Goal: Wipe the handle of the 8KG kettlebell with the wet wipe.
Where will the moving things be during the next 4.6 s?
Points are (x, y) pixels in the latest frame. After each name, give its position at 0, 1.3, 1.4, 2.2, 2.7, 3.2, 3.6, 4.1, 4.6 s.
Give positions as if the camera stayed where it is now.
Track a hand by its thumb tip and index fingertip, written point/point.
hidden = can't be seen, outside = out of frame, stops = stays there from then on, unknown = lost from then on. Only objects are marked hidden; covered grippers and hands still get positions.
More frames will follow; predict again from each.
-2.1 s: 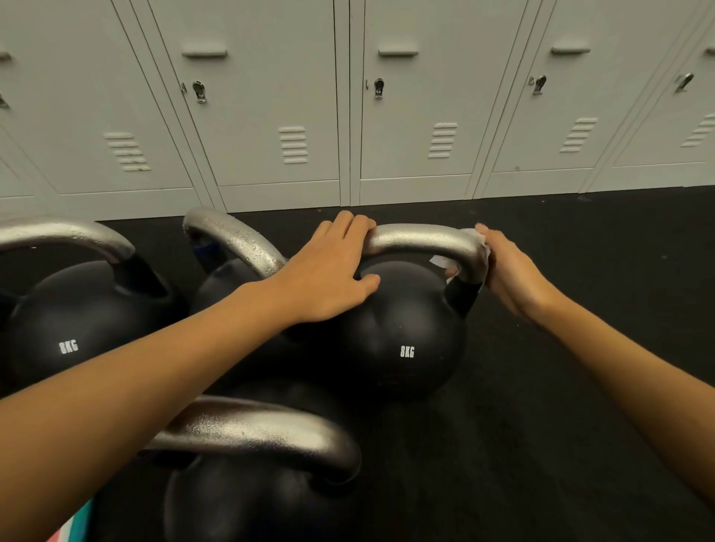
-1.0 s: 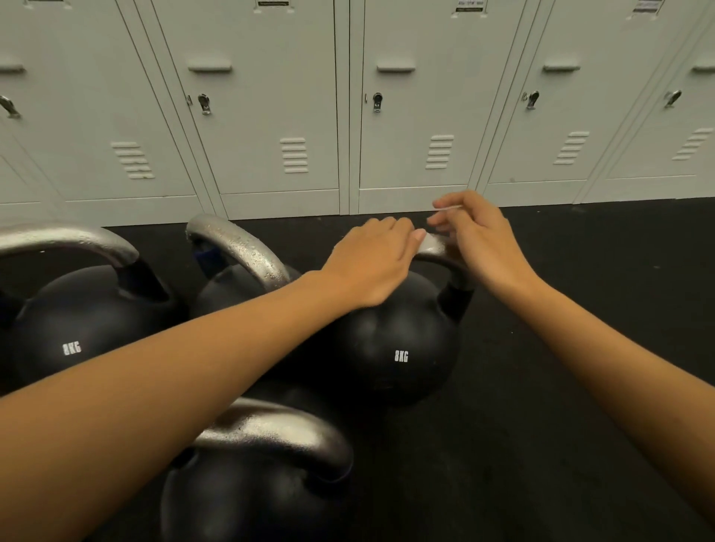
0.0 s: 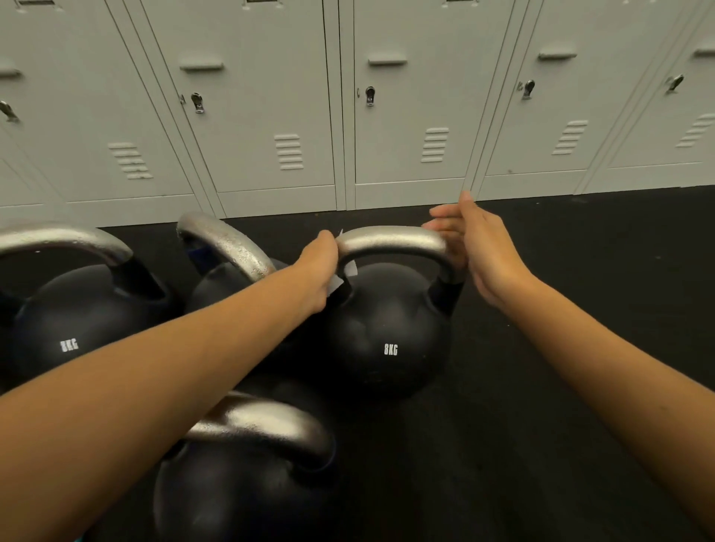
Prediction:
white wet wipe: (342, 273) (368, 260) (370, 259) (418, 233) (447, 234) (438, 248) (455, 266) (441, 249) (321, 251)
left hand: (332, 240)/(353, 257) (410, 222)/(397, 239) (378, 219)/(369, 236) (446, 229)/(430, 232) (479, 231)/(468, 181) (346, 222)/(353, 213) (347, 236)/(347, 222) (293, 237)/(315, 212) (278, 253)/(294, 245)
right hand: (466, 192)/(430, 215) (530, 218)/(489, 230) (525, 218)/(485, 232) (478, 239)/(456, 248) (480, 229)/(465, 202) (448, 227)/(420, 241) (464, 253)/(434, 257) (453, 233)/(428, 253) (325, 246)/(348, 245)

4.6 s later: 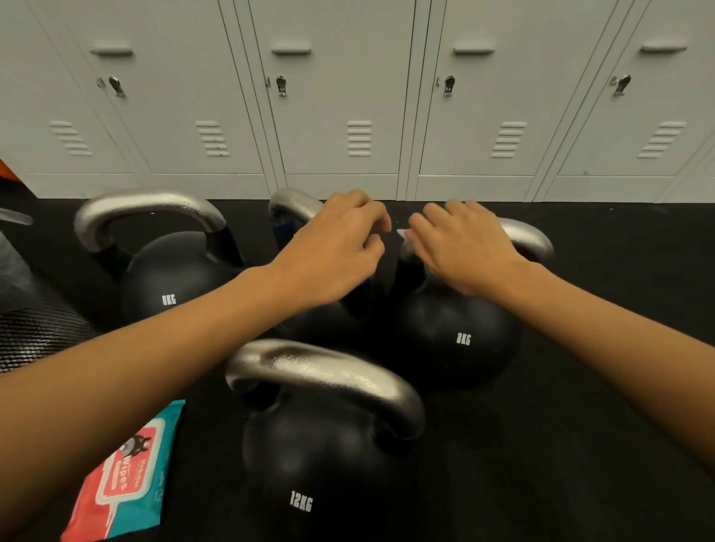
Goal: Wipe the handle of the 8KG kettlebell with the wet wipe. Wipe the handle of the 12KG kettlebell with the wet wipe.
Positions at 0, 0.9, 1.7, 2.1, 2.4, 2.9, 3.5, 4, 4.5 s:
white wet wipe: (404, 235) (427, 224) (512, 232) (524, 241) (485, 231) (430, 218) (405, 234) (360, 244) (372, 262)
left hand: (377, 231)/(389, 225) (402, 264)/(403, 230) (441, 272)/(427, 211) (433, 246)/(417, 187) (364, 208)/(373, 138) (347, 204)/(348, 144) (308, 207)/(311, 161) (266, 220)/(257, 200) (287, 242)/(271, 231)
right hand: (411, 230)/(431, 231) (437, 227)/(440, 219) (525, 215)/(509, 237) (540, 229)/(516, 245) (437, 213)/(440, 216) (392, 262)/(389, 250) (412, 232)/(413, 230) (355, 225)/(348, 255) (384, 240)/(351, 245)

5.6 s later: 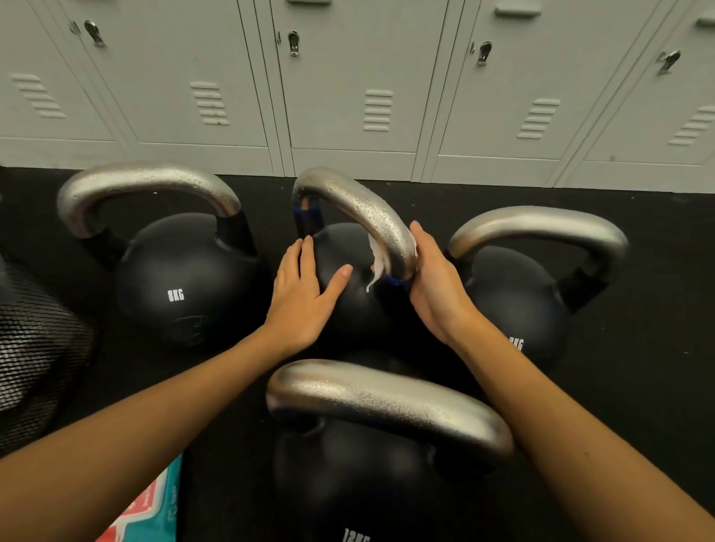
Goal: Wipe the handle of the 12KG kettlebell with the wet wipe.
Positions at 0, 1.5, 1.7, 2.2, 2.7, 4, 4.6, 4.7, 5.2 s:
white wet wipe: (381, 259) (383, 249) (377, 256) (398, 255) (389, 238) (382, 235) (372, 229) (357, 218) (360, 222)
right hand: (406, 227)/(373, 229) (422, 201)/(369, 244) (422, 212)/(365, 234) (409, 264)/(406, 223) (408, 236)/(376, 243) (398, 218)/(368, 227) (385, 250)/(380, 201) (371, 237)/(359, 192) (378, 195)/(360, 212)

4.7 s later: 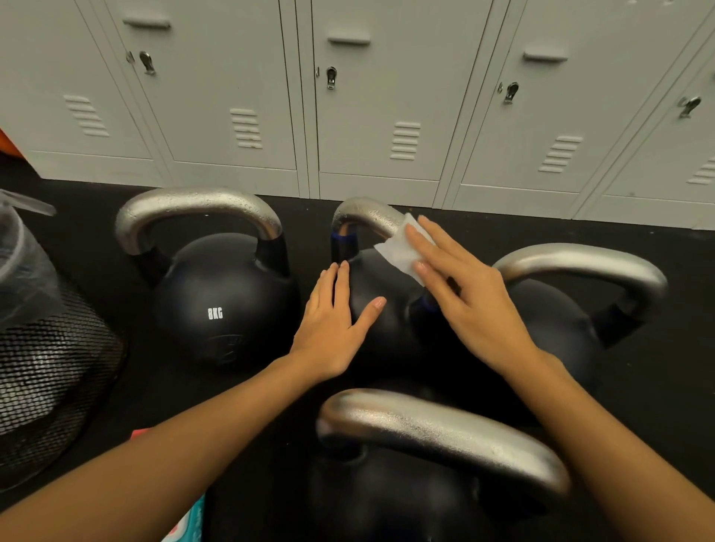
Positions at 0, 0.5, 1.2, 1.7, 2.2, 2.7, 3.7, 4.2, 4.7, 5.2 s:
white wet wipe: (402, 248) (403, 252) (406, 257) (409, 250) (412, 258) (396, 245) (413, 249) (361, 212) (384, 227) (389, 234)
right hand: (416, 267)/(406, 224) (423, 227)/(402, 241) (425, 224)/(409, 257) (418, 232)/(406, 243) (428, 241)/(409, 269) (405, 202)/(389, 249) (417, 277)/(411, 237) (355, 200)/(360, 182) (376, 209)/(379, 230) (375, 203)/(367, 243)

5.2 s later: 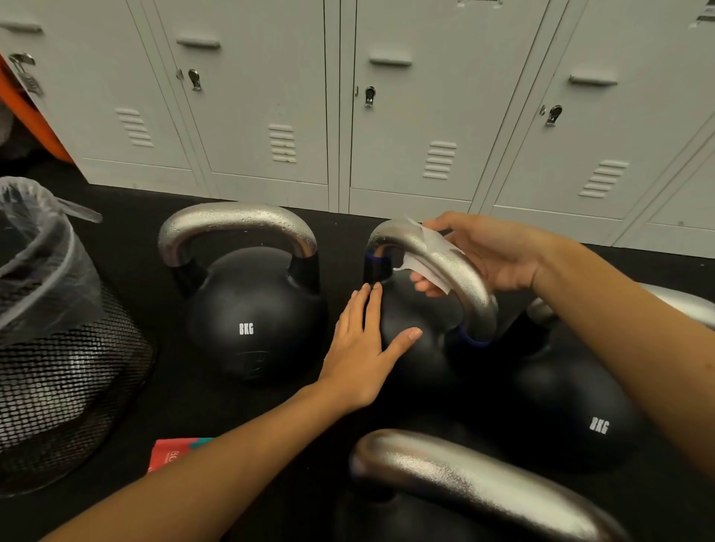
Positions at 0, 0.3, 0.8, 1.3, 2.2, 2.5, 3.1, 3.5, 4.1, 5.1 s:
white wet wipe: (428, 259) (414, 249) (448, 266) (408, 245) (381, 237) (381, 244) (382, 256) (400, 230) (380, 230) (464, 326)
left hand: (414, 327)/(377, 278) (413, 328)/(377, 279) (414, 327)/(377, 278) (415, 326)/(379, 279) (395, 211)/(411, 228) (384, 217)/(404, 233) (376, 190)/(403, 228) (374, 198)/(417, 211) (401, 216)/(377, 225) (449, 253)/(498, 304)
right hand: (416, 227)/(404, 267) (401, 208)/(392, 252) (467, 244)/(444, 253) (404, 249)/(398, 206) (480, 245)/(457, 245) (479, 246)/(454, 251) (480, 246)/(452, 253) (478, 247)/(452, 255) (478, 248)/(452, 256) (519, 239)/(500, 246)

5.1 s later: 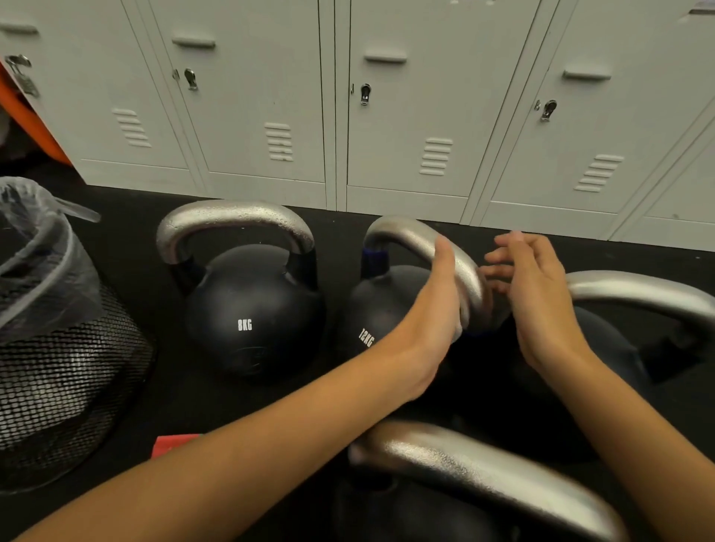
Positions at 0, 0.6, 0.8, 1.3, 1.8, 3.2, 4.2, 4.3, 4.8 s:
white wet wipe: (459, 318) (377, 238) (364, 228) (378, 223) (398, 247) (367, 268) (387, 251) (374, 250) (365, 236)
left hand: (444, 246)/(492, 296) (456, 218)/(413, 200) (414, 197)/(426, 214) (348, 197)/(395, 207) (405, 154)/(419, 230) (412, 317)/(360, 279) stops
right hand: (513, 232)/(494, 239) (484, 234)/(472, 235) (468, 240)/(458, 242) (468, 245)/(448, 249) (468, 246)/(456, 254) (360, 265)/(359, 269) (366, 193)/(376, 251) (356, 194)/(375, 248) (369, 225)/(361, 234)

